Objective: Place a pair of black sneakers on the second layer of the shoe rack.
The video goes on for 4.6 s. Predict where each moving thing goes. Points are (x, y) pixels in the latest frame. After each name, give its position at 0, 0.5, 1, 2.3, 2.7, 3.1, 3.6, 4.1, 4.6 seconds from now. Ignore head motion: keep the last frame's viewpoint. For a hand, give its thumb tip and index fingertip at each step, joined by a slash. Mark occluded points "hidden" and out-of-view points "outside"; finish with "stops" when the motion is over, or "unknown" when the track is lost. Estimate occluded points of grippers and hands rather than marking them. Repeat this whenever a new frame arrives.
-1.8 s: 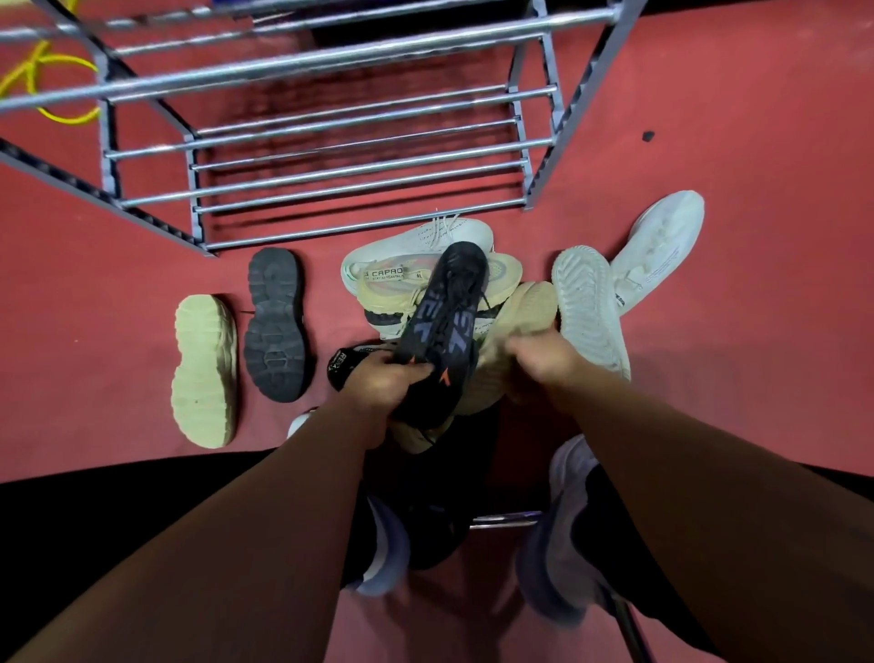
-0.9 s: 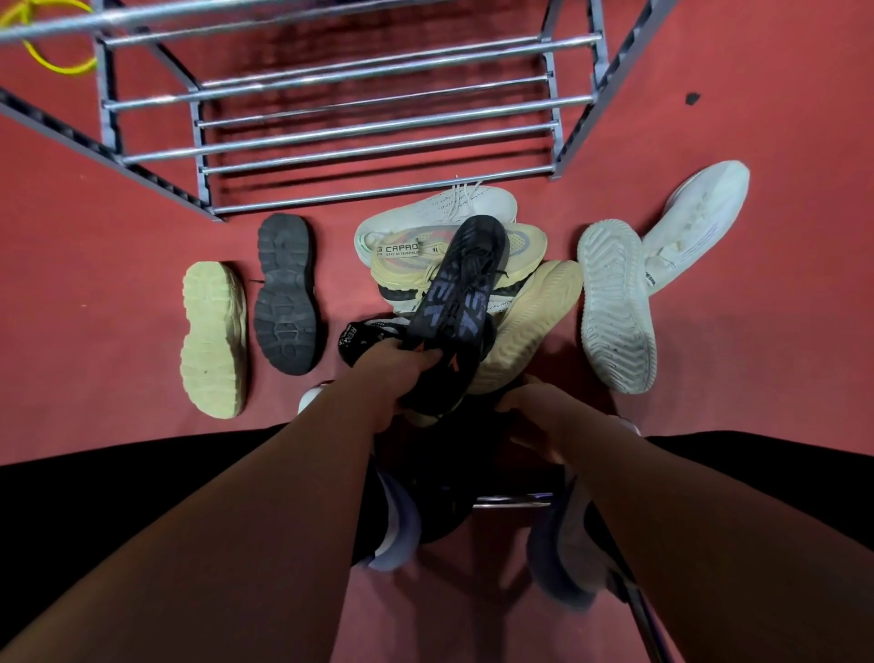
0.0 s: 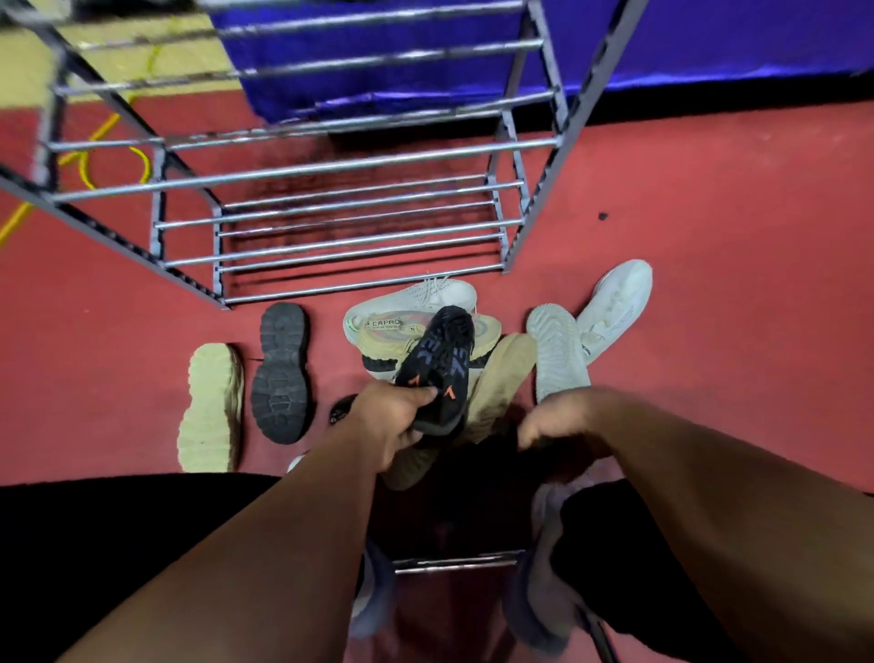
black sneaker with orange marks: (440, 369) (419, 267) (330, 163) (352, 124) (383, 131) (392, 115) (398, 119) stops
black sneaker with dark grey sole: (494, 472) (610, 338) (566, 180) (502, 102) (513, 106) (508, 104) (502, 106) (502, 108) (497, 101)
left hand: (438, 392)/(430, 395) (387, 263)/(387, 281) (281, 170)/(286, 192) (346, 128)/(349, 122) (391, 184)/(400, 203) (396, 146)/(383, 153) (417, 160)/(424, 180) (406, 174)/(416, 192) (402, 32)/(371, 135)
right hand: (517, 444)/(522, 447) (639, 298)/(652, 315) (656, 143)/(650, 166) (497, 145)/(490, 162) (499, 141)/(496, 168) (499, 145)/(494, 164) (506, 139)/(498, 146) (512, 136)/(507, 143) outside

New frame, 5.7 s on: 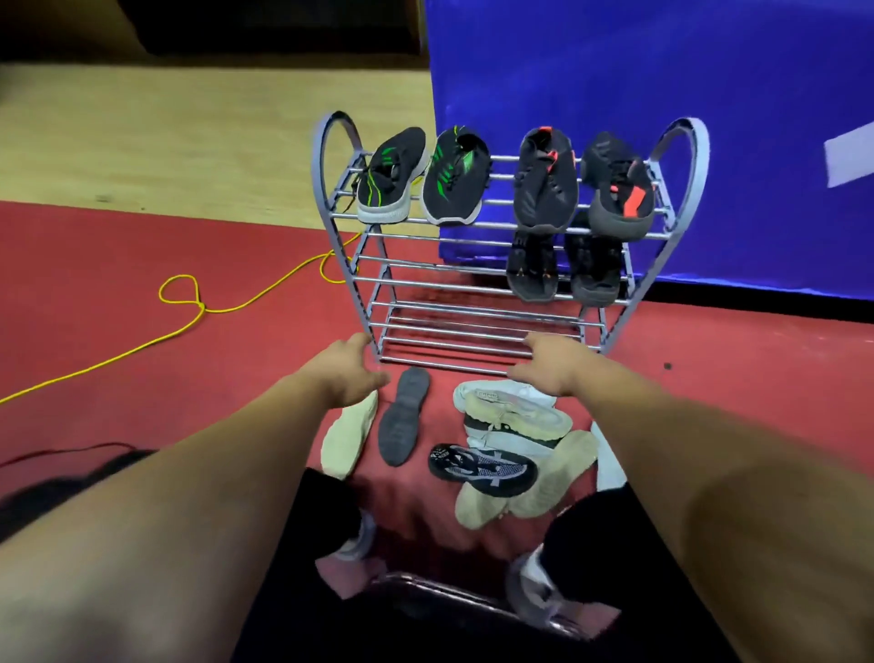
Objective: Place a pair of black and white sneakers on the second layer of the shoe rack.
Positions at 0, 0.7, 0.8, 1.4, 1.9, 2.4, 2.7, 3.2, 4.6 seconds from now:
black and white patterned sneaker: (403, 416) (405, 395) (405, 396) (404, 402) (408, 413) (411, 427) hidden hidden (434, 441)
black and white patterned sneaker: (482, 468) (477, 466) (476, 469) (466, 477) (474, 484) (463, 454) (427, 414) (432, 411) (455, 396)
left hand: (388, 374)/(363, 336) (407, 433)/(389, 430) (406, 435)/(389, 429) (403, 424)/(391, 445) (385, 456)/(376, 436) (402, 427)/(401, 443) (395, 416)/(406, 422) (396, 420)/(399, 416) (421, 482)/(422, 490)
right hand: (510, 369)/(532, 343) (477, 434)/(487, 427) (476, 440)/(485, 436) (452, 458)/(464, 446) (462, 470)/(473, 460) (441, 428)/(448, 432) (420, 410)/(420, 410) (447, 382)/(447, 393) (467, 402)/(464, 411)

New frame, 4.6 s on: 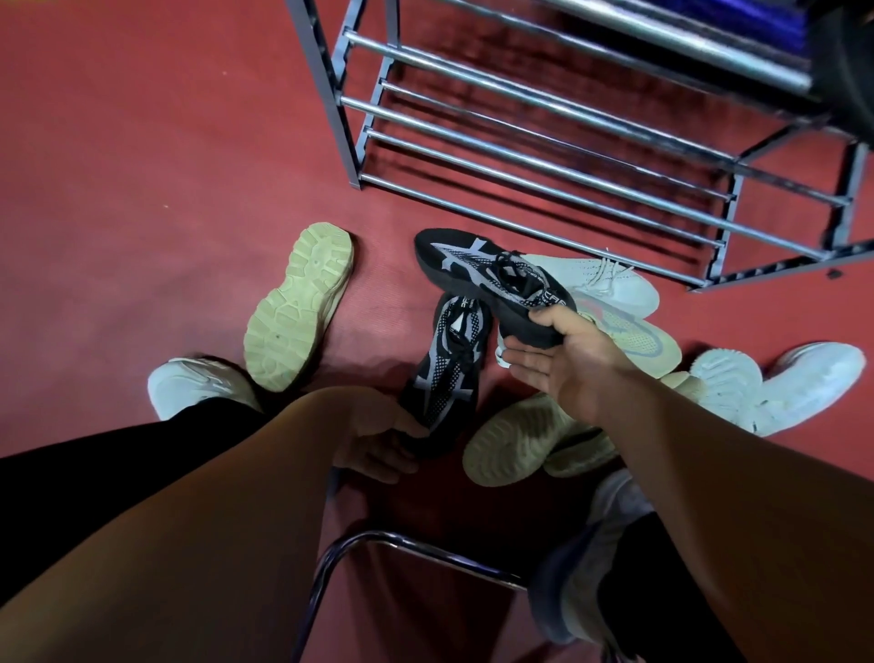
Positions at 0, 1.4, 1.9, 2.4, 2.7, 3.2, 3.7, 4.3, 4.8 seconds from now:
black and white patterned sneaker: (449, 366) (405, 342) (409, 339) (377, 364) (371, 378) (202, 216) outside outside outside
black and white patterned sneaker: (494, 283) (472, 285) (493, 297) (522, 286) (519, 306) outside (720, 165) outside outside
left hand: (423, 439)/(421, 441) (380, 335)/(378, 339) (480, 349)/(482, 354) (423, 384)/(418, 382) (393, 396)/(397, 397) (84, 362)/(164, 354) (301, 92)/outside outside outside
right hand: (528, 320)/(516, 331) (505, 311)/(498, 313) (528, 326)/(523, 322) (595, 297)/(584, 275) (578, 289)/(571, 276) unknown

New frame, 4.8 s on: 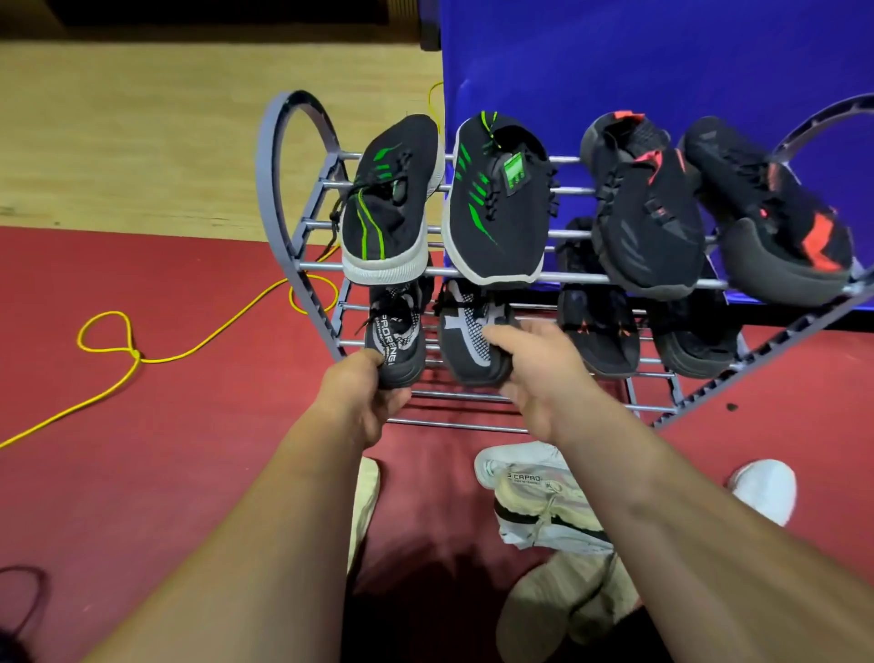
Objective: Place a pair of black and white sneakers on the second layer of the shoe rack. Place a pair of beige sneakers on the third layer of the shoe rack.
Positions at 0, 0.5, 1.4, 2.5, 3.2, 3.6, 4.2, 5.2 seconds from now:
black and white patterned sneaker: (396, 331) (391, 322) (390, 320) (380, 304) stops
black and white patterned sneaker: (474, 331) (467, 334) (471, 324) (473, 312) stops
left hand: (385, 360)/(396, 357) (381, 339)/(373, 338) (392, 347)/(399, 353) (435, 377)/(418, 390) (744, 434)/(642, 333) outside/(720, 259) (685, 420)/(596, 360) (640, 442)/(614, 412)
right hand: (481, 338)/(488, 330) (474, 383)/(465, 385) (473, 372)/(475, 367) (516, 407)/(518, 417) outside outside outside (831, 451)/(838, 441)

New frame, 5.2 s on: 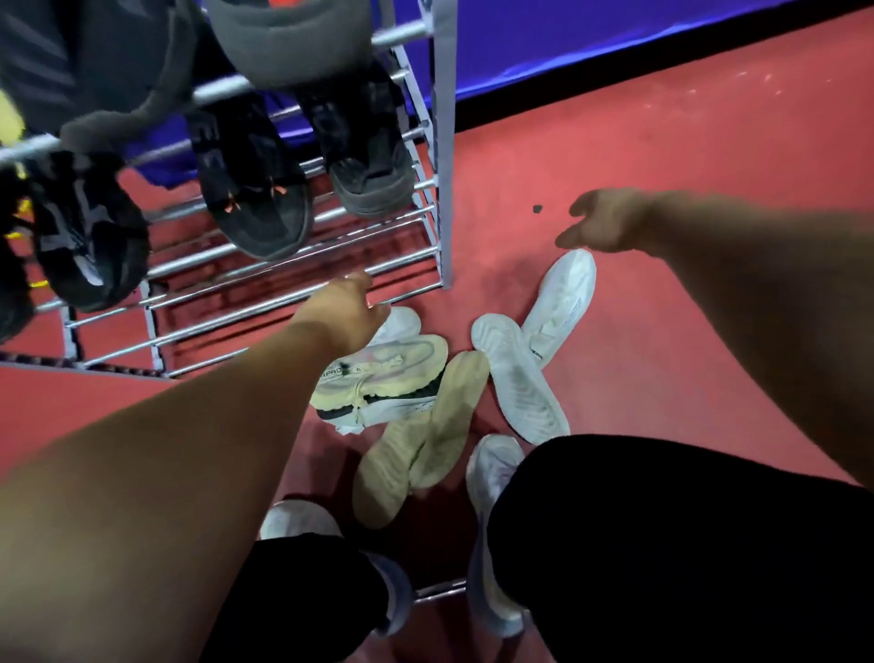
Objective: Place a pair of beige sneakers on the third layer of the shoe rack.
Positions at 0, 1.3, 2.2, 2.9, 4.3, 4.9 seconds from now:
beige sneaker: (389, 469) (389, 469) (410, 479) (440, 478) (454, 390) (456, 392)
beige sneaker: (449, 417) (460, 429) (471, 401) (475, 374) (501, 300) (502, 301)
left hand: (386, 304)/(365, 278) (383, 424)/(375, 438) (429, 463)/(406, 446) (438, 428)/(431, 443) (445, 344)/(423, 342) (445, 428)/(437, 418)
right hand: (561, 239)/(580, 221) (452, 360)/(464, 376) (500, 355)/(481, 348) (498, 328)/(488, 321) (538, 281)/(534, 271) (544, 286)/(541, 277)

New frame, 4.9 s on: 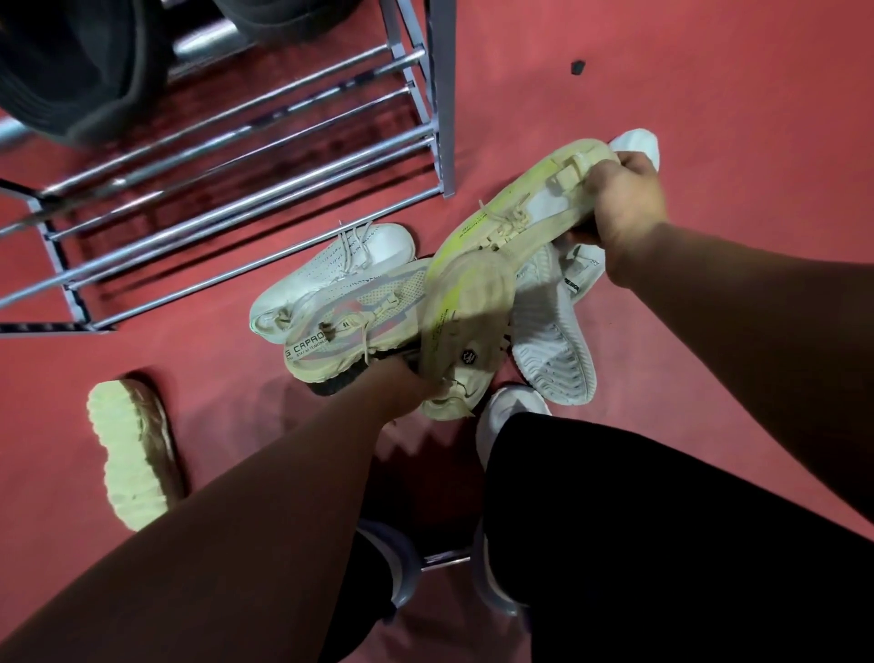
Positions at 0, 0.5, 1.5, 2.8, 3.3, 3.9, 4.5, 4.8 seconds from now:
beige sneaker: (464, 335) (467, 341) outside outside outside outside outside outside
beige sneaker: (526, 212) (538, 203) (517, 381) (46, 275) (62, 255) (20, 252) stops
left hand: (452, 388)/(440, 373) (502, 273)/(489, 229) outside outside outside/(4, 372) outside outside (90, 453)/(97, 467)
right hand: (596, 187)/(590, 172) (591, 183)/(589, 176) (642, 162)/(775, 365) (116, 372)/(153, 336) (62, 312)/(123, 319) (38, 279)/(46, 299) (38, 296)/(81, 300) (148, 361)/(171, 362)

